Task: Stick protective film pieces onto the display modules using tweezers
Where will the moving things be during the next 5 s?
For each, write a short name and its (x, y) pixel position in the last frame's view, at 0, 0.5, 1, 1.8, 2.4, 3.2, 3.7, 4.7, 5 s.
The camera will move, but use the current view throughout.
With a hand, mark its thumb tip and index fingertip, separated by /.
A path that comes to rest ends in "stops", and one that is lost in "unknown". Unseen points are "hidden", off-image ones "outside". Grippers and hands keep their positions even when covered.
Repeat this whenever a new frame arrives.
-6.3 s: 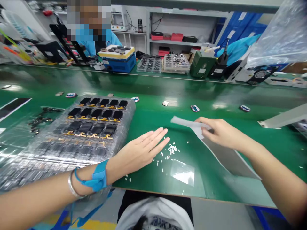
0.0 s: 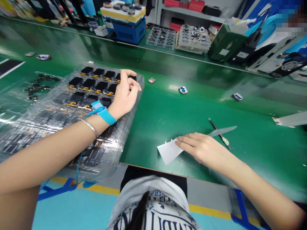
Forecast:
white backing sheet with beige film pieces: (194, 141) (198, 143) (198, 152) (188, 124) (188, 127) stops
small clear plastic film: (187, 158) (187, 158) (187, 158) (187, 158) (181, 166) (188, 150) (178, 137) (171, 153) (173, 145)
pile of small white paper scraps: (177, 143) (174, 145) (171, 147) (172, 147) (172, 147) (172, 147) (172, 147) (172, 151) (172, 151)
left hand: (139, 85)/(136, 77) (139, 86)/(137, 78) (145, 84)/(138, 78) (148, 94)/(148, 80) (158, 183)/(162, 183) (166, 152)/(168, 139) (156, 141)/(158, 133) (149, 144)/(154, 144) (149, 144)/(154, 144)
right hand: (184, 144)/(177, 143) (191, 143)/(181, 141) (192, 149)/(182, 142) (186, 119)/(182, 112) (183, 180)/(184, 163) (190, 144)/(182, 149) (185, 139)/(178, 130) (179, 157)/(172, 154) (183, 148)/(175, 145)

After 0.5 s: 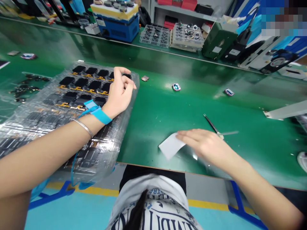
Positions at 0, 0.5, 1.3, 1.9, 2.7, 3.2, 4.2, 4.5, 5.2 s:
white backing sheet with beige film pieces: (194, 139) (195, 147) (184, 121) (184, 124) stops
small clear plastic film: (183, 154) (183, 154) (183, 154) (178, 162) (185, 146) (175, 134) (168, 150) (170, 141) (168, 151)
pile of small white paper scraps: (171, 142) (168, 144) (169, 144) (169, 144) (169, 144) (169, 144) (169, 148) (170, 148) (168, 153)
left hand: (133, 84)/(131, 76) (140, 82)/(132, 75) (143, 92)/(143, 78) (157, 179)/(161, 180) (163, 149)/(165, 136) (152, 138)/(155, 130) (146, 141)/(151, 142) stops
right hand: (188, 139)/(177, 138) (189, 145)/(179, 138) (182, 116)/(178, 109) (181, 175)/(181, 159) (186, 140)/(179, 145) (181, 135)/(174, 127) (176, 153)/(170, 151) (180, 144)/(172, 142) (181, 154)/(173, 148)

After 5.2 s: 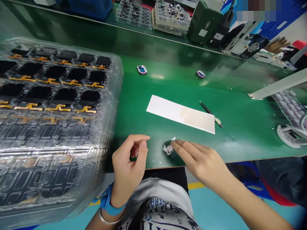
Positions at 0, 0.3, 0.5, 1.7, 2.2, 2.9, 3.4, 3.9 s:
small clear plastic film: (169, 146) (174, 144) (173, 145) (171, 134) (198, 165) hidden hidden hidden
pile of small white paper scraps: (168, 148) (169, 148) (169, 148) (170, 148) (170, 148) (170, 148) (170, 148) (164, 160)
left hand: (143, 141)/(148, 140) (142, 142)/(148, 140) (143, 141)/(148, 141) (142, 141)/(147, 138) (172, 194)/(178, 185) (160, 171)/(163, 167) (169, 171)/(172, 174) (160, 169)/(168, 169)
right hand: (186, 147)/(175, 142) (186, 143)/(177, 140) (188, 149)/(177, 145) (183, 137)/(170, 136) (208, 166)/(203, 157) (195, 148)/(198, 156) (184, 142)/(188, 149) (169, 153)/(175, 157)

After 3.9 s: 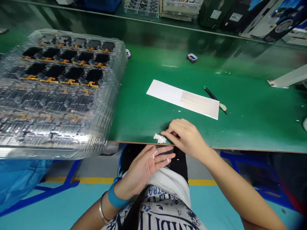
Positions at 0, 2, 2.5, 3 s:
right hand: (164, 130)/(170, 135) (177, 159)/(175, 159) (130, 180)/(108, 186) (149, 184)/(151, 186)

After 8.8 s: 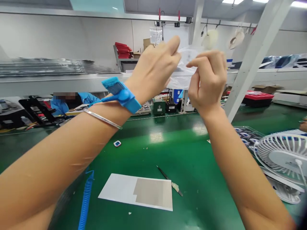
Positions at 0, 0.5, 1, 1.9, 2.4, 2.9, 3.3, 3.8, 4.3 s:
white backing sheet with beige film pieces: (137, 191) (137, 191) (137, 191) (137, 191) (137, 191) (130, 193) (124, 195) (116, 194) (100, 212)
clear plastic zip bag: (185, 69) (194, 57) (191, 63) (171, 80) (171, 80) (171, 80) hidden hidden hidden
black strip of film pieces: hidden hidden (182, 68) (154, 193) (150, 194) (146, 196) (148, 191) (140, 197) (134, 196)
left hand: (164, 68)/(174, 62) (161, 72)/(192, 44) (158, 81)/(183, 49) (165, 148)/(174, 148) unknown
right hand: (194, 72)/(184, 73) (179, 68)/(172, 66) (180, 68)/(179, 69) (168, 221)/(167, 219) (164, 228)/(165, 221) (168, 224)/(165, 219) (175, 227)/(167, 219) outside outside

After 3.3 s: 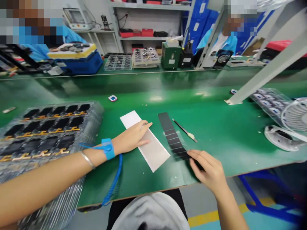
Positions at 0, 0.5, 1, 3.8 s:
white backing sheet with beige film pieces: (144, 139) (140, 137) (127, 148) (117, 150)
black strip of film pieces: (172, 136) (165, 140) (159, 139) (145, 150)
left hand: (151, 140)/(153, 123) (139, 183)/(147, 159) (132, 193)/(127, 177) outside
right hand: (192, 159)/(187, 155) (184, 163)/(180, 161) (174, 165)/(172, 166) unknown

